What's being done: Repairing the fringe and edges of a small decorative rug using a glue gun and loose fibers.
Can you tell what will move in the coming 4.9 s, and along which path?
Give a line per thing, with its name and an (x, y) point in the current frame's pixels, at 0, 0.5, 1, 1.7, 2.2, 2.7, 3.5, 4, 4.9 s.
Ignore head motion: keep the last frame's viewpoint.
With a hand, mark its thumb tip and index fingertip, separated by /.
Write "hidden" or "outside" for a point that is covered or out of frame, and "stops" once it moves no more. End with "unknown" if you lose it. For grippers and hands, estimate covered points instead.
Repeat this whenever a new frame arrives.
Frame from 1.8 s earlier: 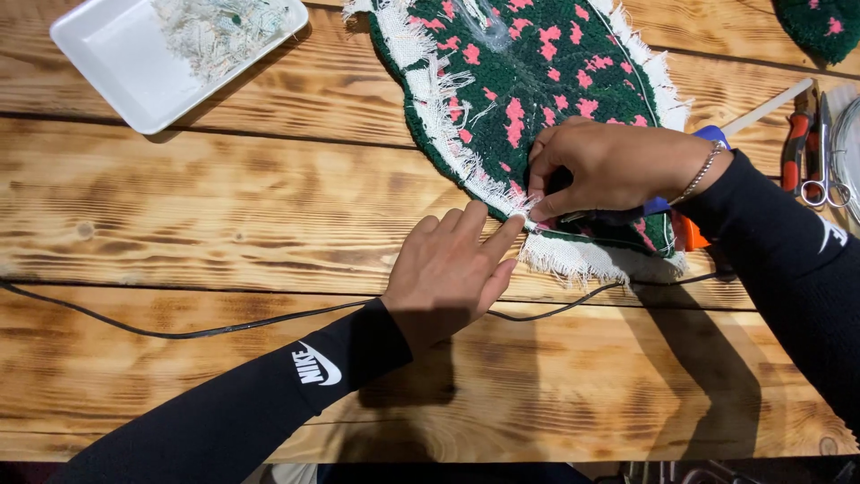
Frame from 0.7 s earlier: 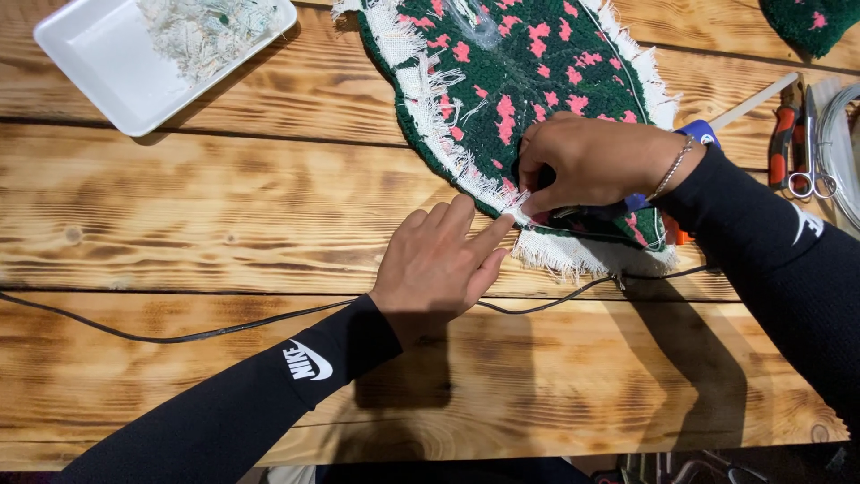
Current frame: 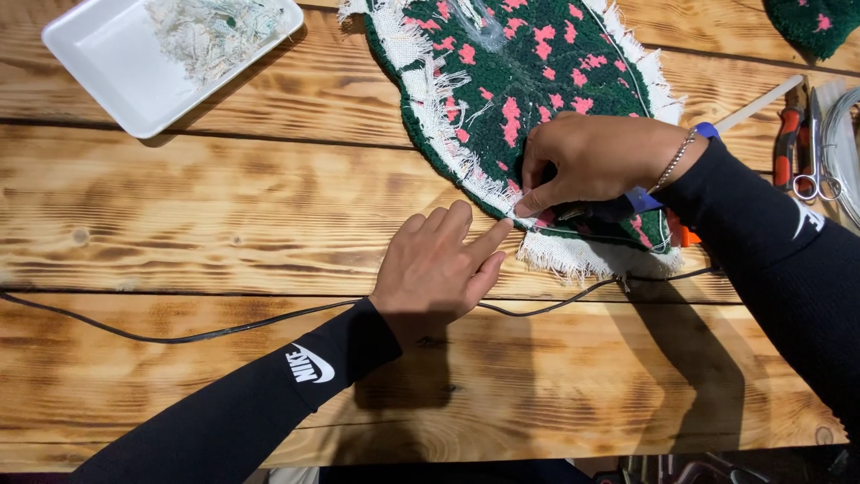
blue hot glue gun: (653, 199) (653, 199) (653, 199) (653, 199) (653, 199) (653, 199) (653, 199) (653, 199) (705, 183)
left hand: (499, 259)/(503, 223) (500, 257)/(502, 219) (502, 260)/(504, 210) (503, 261)/(507, 218) (503, 260)/(512, 212) (502, 259)/(513, 213) (507, 255)/(491, 251) (532, 268)/(522, 254) (518, 261)/(540, 245)
right hand: (515, 220)/(542, 200) (514, 216)/(539, 201) (512, 213)/(543, 199) (520, 217)/(545, 206) (526, 222)/(539, 200) (528, 227)/(545, 200) (643, 106)/(641, 131) (764, 186)/(759, 182) (718, 206)/(717, 185)

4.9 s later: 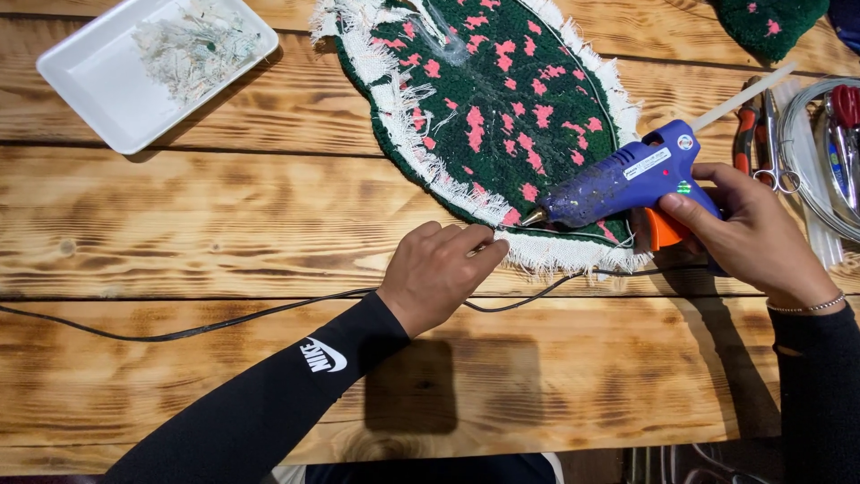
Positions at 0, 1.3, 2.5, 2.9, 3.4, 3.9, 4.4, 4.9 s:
blue hot glue gun: (648, 179) (675, 187) (663, 194) (607, 194) (573, 183) (572, 186) (572, 188) (576, 193)
green and pink leaf-shaped rug with white fringe: (493, 121) (493, 121) (486, 120) (475, 125) (465, 127) stops
left hand: (480, 261)/(500, 244) (482, 260)/(497, 244) (469, 257)/(476, 246) (411, 263)/(420, 250) (384, 258)/(396, 244) stops
right hand: (668, 202)/(669, 183) (688, 215)/(678, 198) (664, 218)/(643, 216) (613, 216)/(603, 216) (588, 204)/(585, 200) (590, 206)/(583, 198) (588, 211)/(577, 201) (591, 216)/(584, 207)

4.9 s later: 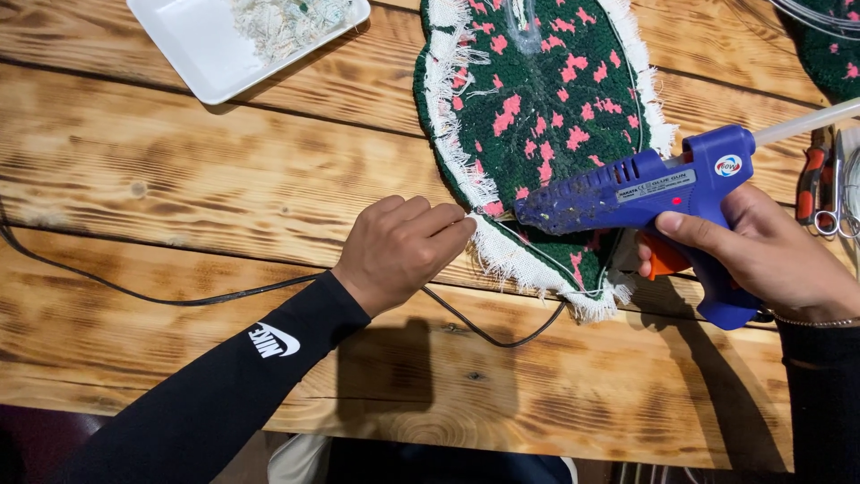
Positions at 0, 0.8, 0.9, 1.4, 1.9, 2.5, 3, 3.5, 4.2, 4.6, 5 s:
blue hot glue gun: (669, 198) (666, 197) (665, 195) (659, 188) (655, 180) (663, 187) (666, 196) (675, 207) (658, 220) (657, 192) (657, 192)
left hand: (455, 236)/(465, 224) (461, 237)/(464, 227) (460, 236)/(463, 227) (458, 238)/(460, 231) (460, 240)/(461, 232) (460, 241)/(462, 231) (460, 239)/(461, 230) (462, 241)/(466, 224) (459, 240)/(470, 229) (474, 236)/(473, 222) (492, 223)/(484, 210)
right hand: (665, 224)/(654, 215) (665, 224)/(655, 211) (662, 222)/(652, 210) (657, 215)/(647, 207) (652, 208)/(647, 194) (659, 216)/(650, 206) (665, 225)/(655, 210) (681, 227)/(649, 233) (667, 241)/(660, 240) (667, 223)/(702, 204) (500, 253)/(523, 222)

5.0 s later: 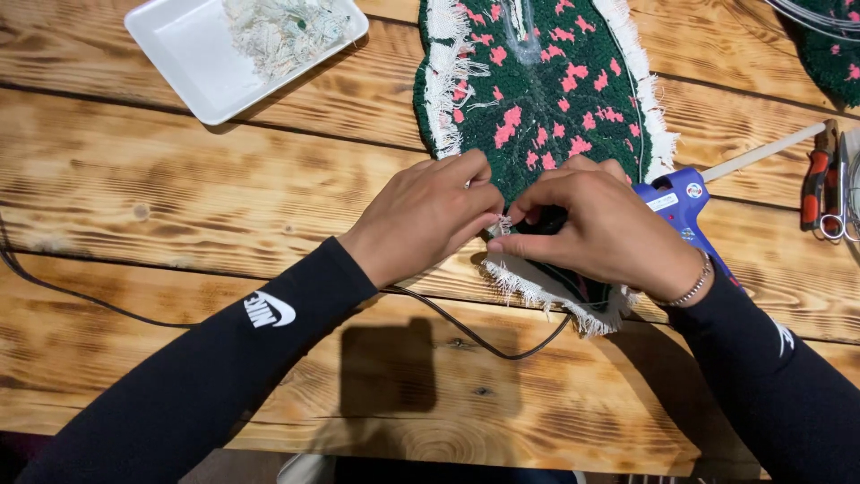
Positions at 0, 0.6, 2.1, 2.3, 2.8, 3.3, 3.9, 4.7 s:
left hand: (495, 225)/(486, 211) (502, 217)/(494, 204) (487, 224)/(467, 206) stops
right hand: (503, 255)/(525, 223) (497, 225)/(522, 230) (493, 212)/(506, 205) (496, 212)/(512, 203) (503, 203)/(512, 200) (499, 211)/(511, 199) (514, 220)/(522, 203) (504, 219)/(513, 196)

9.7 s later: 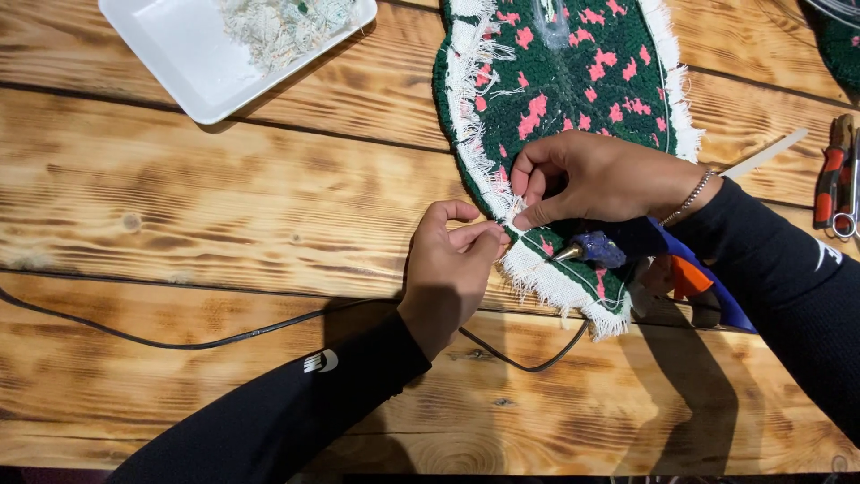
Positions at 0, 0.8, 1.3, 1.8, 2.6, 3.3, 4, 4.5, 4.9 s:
blue hot glue gun: (652, 238) (652, 238) (652, 238) (652, 238) (652, 238) (652, 238) (652, 238) (652, 238) (682, 227)
green and pink leaf-shaped rug with white fringe: (562, 117) (564, 118) (566, 117) (564, 116) (566, 121) (570, 125) (571, 141) (587, 152) (584, 150)
left hand: (493, 232)/(475, 213) (495, 233)/(479, 216) (496, 232)/(479, 215) (495, 233)/(479, 215) (497, 233)/(480, 216) (490, 236)/(476, 217) (514, 270)/(503, 252) (526, 294)/(534, 271) (519, 280)/(524, 272)
right hand: (521, 228)/(524, 203) (516, 231)/(525, 202) (520, 223)/(526, 205) (517, 225)/(526, 205) (515, 221)/(526, 209) (521, 225)/(534, 211) (661, 142)/(663, 181) (738, 249)/(733, 251) (703, 257)/(680, 275)

